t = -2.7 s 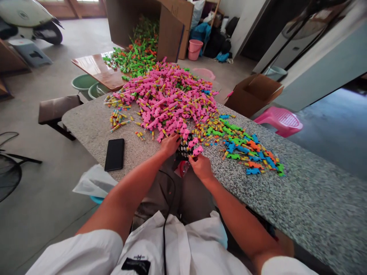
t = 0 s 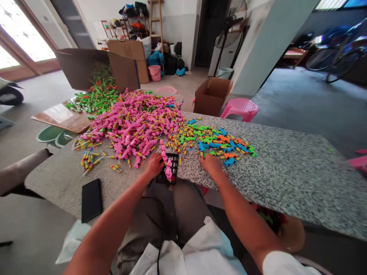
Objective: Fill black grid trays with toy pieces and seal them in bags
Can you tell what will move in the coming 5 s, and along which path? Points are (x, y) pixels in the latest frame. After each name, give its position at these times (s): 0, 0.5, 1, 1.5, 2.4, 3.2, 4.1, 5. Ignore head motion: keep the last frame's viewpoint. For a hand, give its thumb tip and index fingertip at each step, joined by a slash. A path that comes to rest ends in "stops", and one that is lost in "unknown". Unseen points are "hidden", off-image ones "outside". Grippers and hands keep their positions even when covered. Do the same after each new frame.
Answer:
blue toy piece: hidden (185, 141) (168, 145) (170, 142) (167, 144) stops
right hand: (202, 158)/(206, 161) (173, 152)/(173, 154) (165, 154)/(167, 154) (165, 154)/(168, 154) (227, 148)/(225, 148) (169, 159)/(169, 162) (168, 158)/(169, 160) (242, 164)/(239, 162)

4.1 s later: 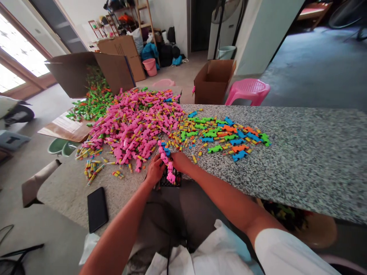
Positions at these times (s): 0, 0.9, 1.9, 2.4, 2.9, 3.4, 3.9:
black grid tray: (171, 174) (172, 167) (173, 166) (174, 166) (173, 172) (171, 173) (170, 172)
blue toy piece: (239, 155) (239, 155) (235, 168) (215, 165) (179, 155) (177, 157) (170, 157)
right hand: (168, 159)/(169, 160) (253, 157)/(249, 154) (221, 173)/(228, 181) (205, 177)/(207, 182) (173, 168)/(175, 170) (177, 170)/(174, 169) (175, 171)/(172, 171)

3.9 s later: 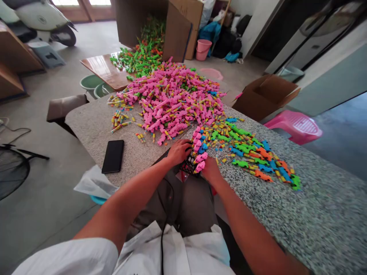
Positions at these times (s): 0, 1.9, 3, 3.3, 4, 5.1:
blue toy piece: hidden hidden (237, 161) (218, 162) (209, 162) (220, 160)

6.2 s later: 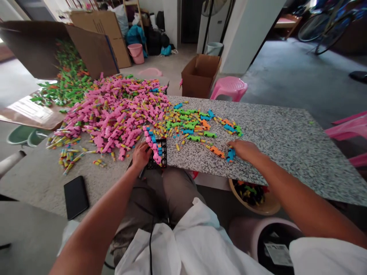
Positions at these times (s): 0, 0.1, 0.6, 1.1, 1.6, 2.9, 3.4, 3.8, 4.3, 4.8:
black grid tray: (158, 154) (158, 153) (160, 155) (160, 156) (159, 155) (156, 160) (156, 161) (156, 160) (157, 160) (158, 157)
blue toy piece: (231, 154) (232, 154) (205, 146) (171, 154) (167, 155) (161, 162) stops
right hand: (238, 148)/(231, 147) (240, 149)/(236, 149) (197, 157)/(199, 162) (168, 162)/(170, 165) (164, 163)/(166, 162) (159, 141)/(162, 143) (158, 142)/(160, 143) (158, 142)/(160, 144) (158, 142)/(159, 142) (193, 126)/(192, 126)

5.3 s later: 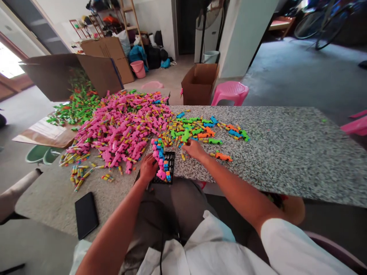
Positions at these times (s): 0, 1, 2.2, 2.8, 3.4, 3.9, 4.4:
green toy piece: (186, 135) (163, 148) stops
green toy piece: (215, 141) (215, 141) (215, 141) (217, 139) (179, 151) (170, 153) (168, 154)
right hand: (184, 146)/(184, 147) (165, 157)/(166, 156) (204, 145)/(205, 147) (217, 146)/(221, 148) (173, 160)/(173, 161) (169, 163)/(170, 164) (169, 165)/(170, 166)

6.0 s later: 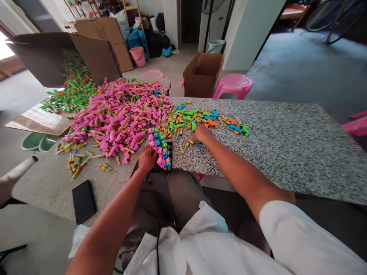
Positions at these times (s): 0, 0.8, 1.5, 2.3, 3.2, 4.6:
green toy piece: (194, 126) (178, 152) (170, 153) (169, 157) stops
orange toy piece: hidden (212, 123) (212, 123) hidden (177, 126) (162, 133)
right hand: (193, 133)/(195, 130) (171, 161)/(171, 162) (171, 163)/(170, 164) (201, 120)/(200, 120) (172, 138)/(176, 136) (202, 129)/(198, 127)

